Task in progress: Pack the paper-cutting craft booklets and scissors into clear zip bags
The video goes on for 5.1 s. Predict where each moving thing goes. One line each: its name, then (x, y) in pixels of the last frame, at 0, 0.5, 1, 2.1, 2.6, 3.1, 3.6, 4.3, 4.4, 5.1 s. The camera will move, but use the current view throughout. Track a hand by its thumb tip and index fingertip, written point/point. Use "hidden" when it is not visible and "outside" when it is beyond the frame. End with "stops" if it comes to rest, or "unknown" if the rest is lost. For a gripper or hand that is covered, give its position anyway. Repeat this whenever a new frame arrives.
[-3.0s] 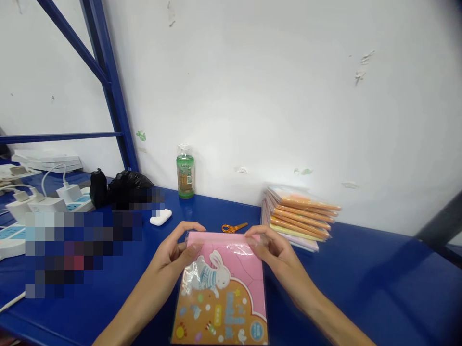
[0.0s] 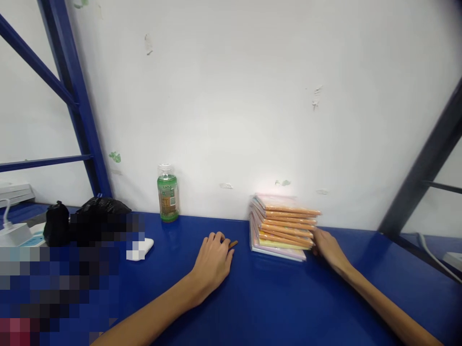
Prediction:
pink paper-cutting sheet stack: (284, 203) (289, 203) (273, 230) (259, 259) (260, 262) (257, 263) (258, 263) (252, 264) stops
orange rabbit cover card: (289, 207) (293, 209) (279, 248) (268, 280) (267, 284) (265, 284) (265, 283) (260, 283) (260, 284) (255, 288)
clear zip bag: (285, 203) (290, 204) (275, 233) (261, 263) (261, 265) (259, 266) (259, 266) (254, 267) (254, 267) (252, 270)
small orange scissors: (230, 246) (232, 244) (223, 233) (233, 238) (246, 251) (252, 259) (254, 260) (251, 261) (251, 261) (251, 285)
left hand: (235, 253)/(232, 244) (230, 245)/(234, 248) (217, 232)/(230, 228) (236, 236)/(230, 227) (234, 240)/(248, 238) (227, 234)/(240, 228) (240, 244)/(242, 227) (227, 238)/(236, 229) (228, 238)/(236, 230) (233, 237)/(239, 234)
right hand: (309, 224)/(312, 245) (310, 204)/(312, 213) (304, 227)/(293, 218) (284, 252)/(272, 238) (281, 255)/(270, 241) (281, 254)/(270, 240) (281, 252)/(270, 240) (276, 253)/(267, 245) (275, 253)/(267, 246) (270, 261)/(264, 254)

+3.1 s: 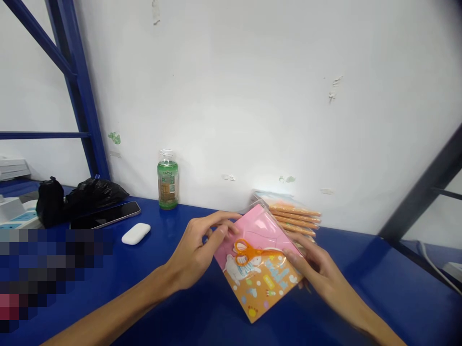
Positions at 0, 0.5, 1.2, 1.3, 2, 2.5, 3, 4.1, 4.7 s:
pink paper-cutting sheet stack: (256, 257) (256, 256) (250, 257) (250, 258) (248, 259) (254, 245) (285, 197) stops
orange rabbit cover card: (263, 278) (263, 277) (257, 277) (257, 277) (252, 281) (258, 268) (291, 202) stops
clear zip bag: (258, 259) (258, 259) (252, 260) (251, 260) (249, 263) (255, 249) (286, 198) stops
small orange scissors: (253, 252) (254, 253) (251, 253) (250, 254) (249, 278) (255, 262) hidden hidden hidden
left hand: (228, 224)/(241, 219) (240, 236)/(243, 219) (227, 229)/(236, 221) (228, 229)/(236, 221) (233, 228)/(239, 225) (243, 216)/(242, 204) (236, 211)/(233, 208) (220, 239)/(219, 232) unknown
right hand: (283, 249)/(271, 235) (284, 247)/(271, 234) (277, 248)/(266, 240) (276, 248)/(266, 240) (271, 255)/(263, 248) (282, 242)/(273, 231) (319, 193)/(311, 207) (295, 232)/(295, 233) (295, 231)/(295, 233)

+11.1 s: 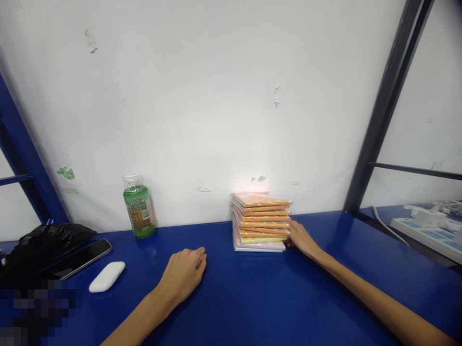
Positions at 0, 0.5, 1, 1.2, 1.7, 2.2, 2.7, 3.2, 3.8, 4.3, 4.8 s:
pink paper-cutting sheet stack: (259, 198) (259, 198) (259, 198) (259, 198) (259, 198) (259, 198) (271, 199) (271, 199) (278, 196) (283, 197) (229, 288)
orange rabbit cover card: (266, 202) (266, 202) (266, 202) (266, 202) (266, 202) (266, 202) (279, 202) (279, 203) (282, 202) (292, 213) (246, 306)
clear zip bag: (261, 199) (261, 199) (261, 199) (261, 199) (261, 199) (261, 199) (272, 200) (272, 199) (279, 197) (285, 203) (232, 291)
small orange scissors: hidden hidden hidden hidden hidden hidden hidden hidden (277, 198) (291, 202) (240, 285)
left hand: (207, 262)/(200, 264) (207, 263)/(199, 264) (207, 263)/(200, 264) (207, 263)/(200, 264) (207, 262)/(199, 265) (207, 262)/(199, 265) (207, 263)/(200, 264) (207, 263)/(199, 266) (207, 263)/(199, 265) (213, 250)/(204, 269) (215, 250)/(226, 259)
right hand: (274, 228)/(273, 227) (273, 228)/(273, 227) (274, 228)/(274, 227) (274, 228)/(274, 227) (285, 212)/(285, 217) (284, 207)/(279, 199) (303, 195)/(297, 200) (294, 202)/(296, 208) (303, 204)/(300, 202) (307, 211)/(295, 201) (263, 264)/(247, 255)

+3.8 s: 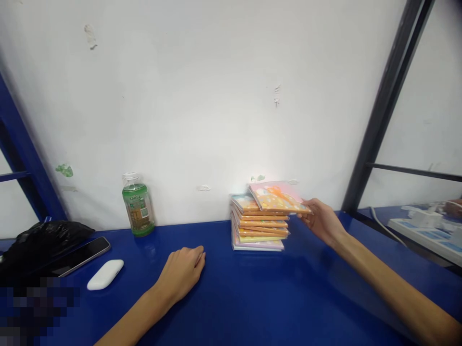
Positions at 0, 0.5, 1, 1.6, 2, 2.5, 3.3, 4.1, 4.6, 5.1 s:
pink paper-cutting sheet stack: (277, 195) (282, 197) (228, 287) (229, 270) (233, 264) (233, 266) (195, 256) (200, 265) stops
orange rabbit cover card: (281, 202) (291, 213) (244, 304) (246, 278) (250, 270) (251, 272) (209, 264) (213, 271) stops
clear zip bag: (278, 197) (284, 202) (230, 289) (230, 270) (234, 264) (236, 266) (247, 273) (256, 285) (264, 295) (282, 303)
small orange scissors: (276, 197) (290, 201) (238, 284) (237, 260) (242, 253) (240, 257) (201, 260) (207, 273) (210, 272) (194, 255)
left hand: (206, 261)/(198, 264) (211, 249)/(202, 268) (213, 248)/(224, 258) (208, 244)/(221, 245) (211, 245)/(203, 236) (212, 244)/(215, 258) (194, 240)/(190, 244) (190, 241)/(184, 252) (213, 273)/(211, 262) (192, 247)/(187, 259)
right hand: (302, 204)/(299, 201) (305, 210)/(294, 200) (261, 262)/(246, 254) (249, 254)/(250, 261) (254, 248)/(251, 251) (253, 250)/(252, 257) (253, 252)/(245, 246) unknown

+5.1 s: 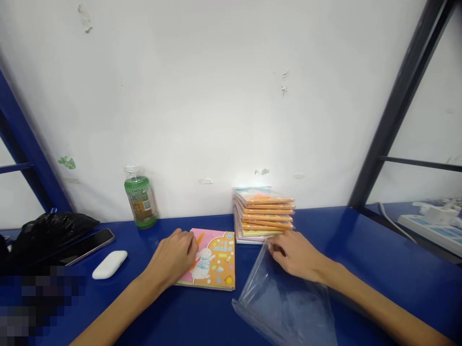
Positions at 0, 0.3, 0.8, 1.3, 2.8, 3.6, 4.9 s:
pink paper-cutting sheet stack: (203, 258) (203, 258) (200, 264) (200, 272) (212, 259) (200, 267) (214, 289)
orange rabbit cover card: (215, 263) (215, 263) (215, 267) (217, 269) (229, 264) (259, 212) (204, 232)
left hand: (194, 240)/(189, 251) (179, 230)/(176, 223) (196, 237)/(198, 232) (196, 238)/(196, 245) (201, 230)/(186, 212) (199, 239)/(199, 244) (179, 225)/(179, 247)
right hand: (277, 251)/(278, 258) (278, 246)/(266, 240) (248, 324)/(221, 283) (247, 299)/(226, 288) (242, 272)/(241, 271) (288, 218)/(280, 227) (285, 205)/(282, 190)

